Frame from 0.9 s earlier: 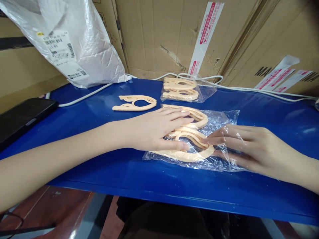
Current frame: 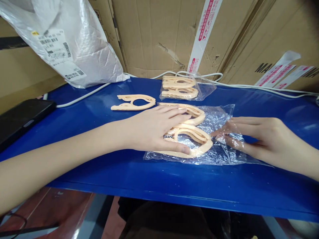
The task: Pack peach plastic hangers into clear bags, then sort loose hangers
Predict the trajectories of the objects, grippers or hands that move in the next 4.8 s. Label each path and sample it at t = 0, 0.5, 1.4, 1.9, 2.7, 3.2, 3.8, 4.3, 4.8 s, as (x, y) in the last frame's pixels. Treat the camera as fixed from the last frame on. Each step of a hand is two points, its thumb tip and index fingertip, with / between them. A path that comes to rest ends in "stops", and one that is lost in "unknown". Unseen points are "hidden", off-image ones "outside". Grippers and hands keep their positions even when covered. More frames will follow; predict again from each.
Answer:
left hand: (191, 155)/(194, 117) (190, 146)/(194, 117) (191, 149)/(194, 118) (191, 147)/(194, 119) stops
right hand: (225, 139)/(209, 135) (226, 140)/(219, 147) (233, 130)/(219, 133) (227, 136)/(213, 136) (226, 138)/(209, 134) (225, 145)/(206, 135) (221, 148)/(213, 145) (222, 155)/(207, 145) (222, 158)/(203, 146)

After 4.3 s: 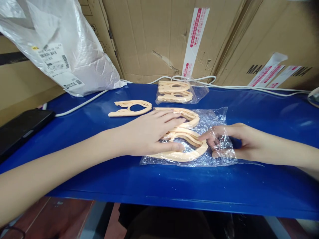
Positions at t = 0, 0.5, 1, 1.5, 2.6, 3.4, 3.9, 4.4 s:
clear plastic bag of peach hangers: (190, 137) (190, 137) (191, 138) (194, 139) (200, 146) stops
peach folding hanger: (131, 108) (131, 108) (131, 108) (131, 108) (131, 108) (131, 108) (133, 100) hidden
left hand: (185, 150)/(190, 122) (185, 149)/(188, 121) (186, 151)/(190, 119) (193, 157)/(189, 116) (190, 172)/(207, 149) (147, 119)/(149, 87) (133, 106)/(132, 97) (184, 135)/(195, 85)
right hand: (216, 156)/(201, 147) (215, 159)/(198, 148) (219, 132)/(226, 132) (214, 131)/(205, 126) (219, 135)/(214, 94) (267, 89)/(250, 103) (246, 104)/(238, 112) (235, 119)/(222, 102)

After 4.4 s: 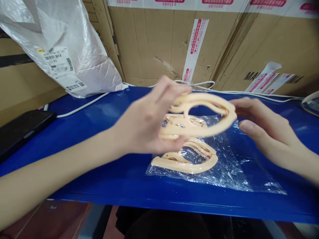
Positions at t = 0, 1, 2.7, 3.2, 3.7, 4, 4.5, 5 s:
peach folding hanger: (193, 116) (202, 142) (248, 137) (227, 135) (218, 142) (225, 140) (229, 138) (209, 137)
left hand: (185, 138)/(197, 92) (202, 166)/(205, 122) (193, 154)/(191, 123) (192, 152)/(190, 122) (190, 151)/(191, 125) (191, 152)/(192, 128) (192, 153)/(198, 130) (191, 155)/(202, 134)
right hand: (233, 124)/(221, 108) (213, 170)/(212, 115) (252, 152)/(232, 102) (236, 148)/(221, 103) (227, 156)/(210, 115) (230, 154)/(212, 113) (233, 150)/(215, 114) (218, 152)/(204, 117)

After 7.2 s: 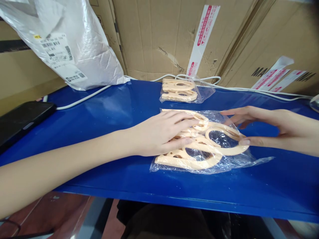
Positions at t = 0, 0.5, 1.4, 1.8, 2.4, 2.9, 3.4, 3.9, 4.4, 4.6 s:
peach folding hanger: (210, 138) (210, 139) (210, 137) (209, 138) (207, 137) (207, 137) (206, 136) (199, 137) stops
left hand: (193, 142)/(204, 125) (193, 142)/(202, 124) (193, 142)/(201, 124) (193, 142)/(201, 124) (192, 141)/(200, 124) (192, 142)/(200, 123) (192, 142)/(201, 123) (193, 143)/(200, 124) (194, 149)/(202, 124) (194, 150)/(202, 123)
right hand: (238, 139)/(219, 116) (237, 143)/(219, 119) (236, 141)/(218, 119) (238, 145)/(220, 116) (229, 146)/(212, 121) (232, 139)/(213, 116) (237, 146)/(219, 118) (227, 148)/(213, 122) (228, 148)/(213, 121) (228, 147)/(213, 124)

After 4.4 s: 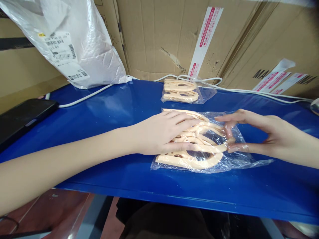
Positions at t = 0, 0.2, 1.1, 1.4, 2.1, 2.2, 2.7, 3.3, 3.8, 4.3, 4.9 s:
right hand: (229, 149)/(215, 122) (229, 148)/(214, 125) (229, 149)/(215, 130) (229, 148)/(216, 131) (229, 147)/(214, 128) (229, 147)/(214, 128) (228, 148)/(213, 131) (228, 146)/(211, 130) (221, 144)/(207, 130) (220, 143)/(205, 129) (224, 140)/(210, 117)

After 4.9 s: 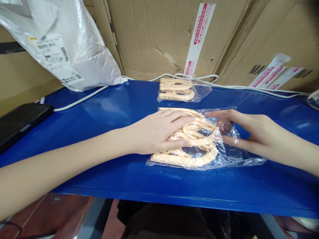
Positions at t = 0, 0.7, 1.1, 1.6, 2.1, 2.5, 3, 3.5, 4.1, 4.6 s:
right hand: (220, 138)/(205, 115) (216, 142)/(202, 120) (220, 139)/(202, 121) (218, 140)/(199, 120) (221, 135)/(205, 113) (225, 124)/(219, 104) (226, 122)/(215, 105) (223, 126)/(208, 113) (223, 130)/(205, 113) (218, 134)/(203, 117)

